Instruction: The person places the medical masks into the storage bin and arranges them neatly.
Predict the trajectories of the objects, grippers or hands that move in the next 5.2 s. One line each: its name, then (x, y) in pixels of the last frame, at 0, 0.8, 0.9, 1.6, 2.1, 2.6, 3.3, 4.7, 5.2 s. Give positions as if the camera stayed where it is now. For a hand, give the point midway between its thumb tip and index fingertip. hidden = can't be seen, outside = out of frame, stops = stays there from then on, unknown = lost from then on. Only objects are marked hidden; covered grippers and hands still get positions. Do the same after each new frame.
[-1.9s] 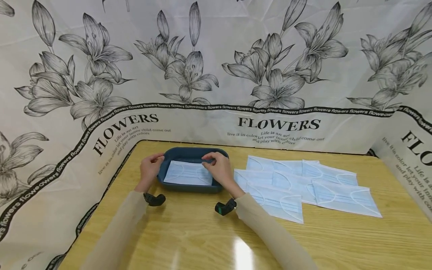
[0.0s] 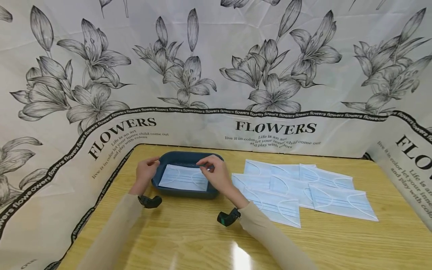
right hand: (206, 165) (242, 165) (246, 166) (272, 174) (290, 181) (304, 186) (307, 191) (298, 199) (299, 201)

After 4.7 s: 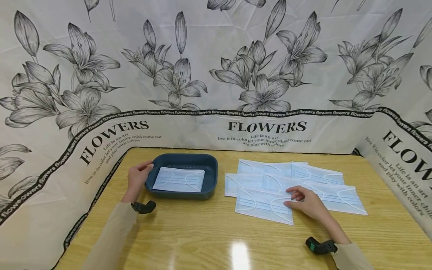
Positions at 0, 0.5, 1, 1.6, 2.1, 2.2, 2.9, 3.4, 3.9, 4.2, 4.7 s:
light blue medical mask: (264, 205) (265, 205) (264, 205) (264, 206) (265, 204) (266, 203) (265, 200) (262, 196) (263, 191) (260, 186) (255, 180)
right hand: (290, 197) (291, 198) (291, 199) (293, 198) (293, 194) (293, 193) (293, 189) (291, 186) (291, 182) (291, 178) (286, 173)

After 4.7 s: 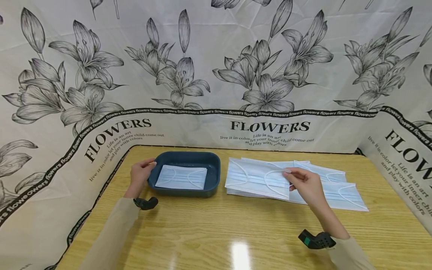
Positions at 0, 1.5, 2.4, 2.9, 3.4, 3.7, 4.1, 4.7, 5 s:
light blue medical mask: (258, 179) (222, 166) (202, 165) (197, 162) (189, 162) (186, 166) (183, 169) (180, 171) (180, 171)
right hand: (288, 172) (252, 160) (233, 158) (227, 155) (218, 154) (214, 156) (209, 159) (206, 160) (204, 160)

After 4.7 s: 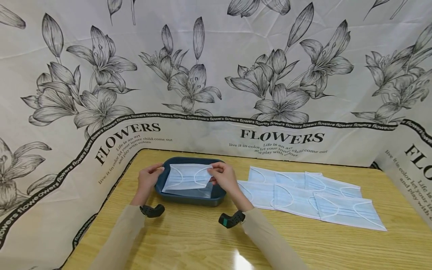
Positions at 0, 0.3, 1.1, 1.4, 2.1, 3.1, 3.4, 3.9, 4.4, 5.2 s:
right hand: (215, 167) (213, 167) (209, 171) (210, 171) (212, 174) (217, 170) (221, 171) (231, 173) (243, 175) (263, 182)

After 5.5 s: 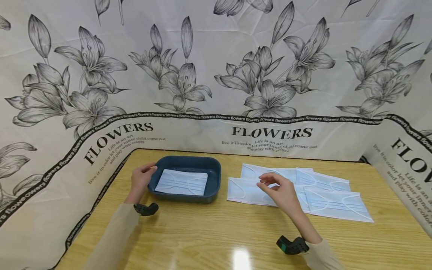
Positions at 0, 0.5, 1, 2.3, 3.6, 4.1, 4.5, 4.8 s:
right hand: (264, 180) (283, 183) (307, 188) (357, 198) (368, 194) (363, 195) stops

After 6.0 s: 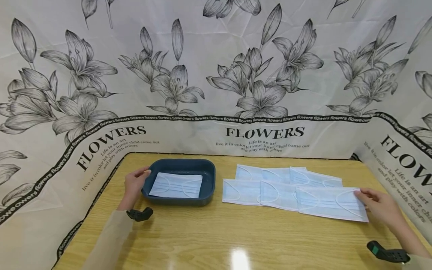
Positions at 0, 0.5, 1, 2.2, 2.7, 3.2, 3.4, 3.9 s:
light blue medical mask: (331, 203) (330, 202) (333, 198) (315, 194) (303, 193) (291, 192) (286, 191) (275, 187)
right hand: (364, 189) (364, 189) (368, 186) (349, 187) unknown

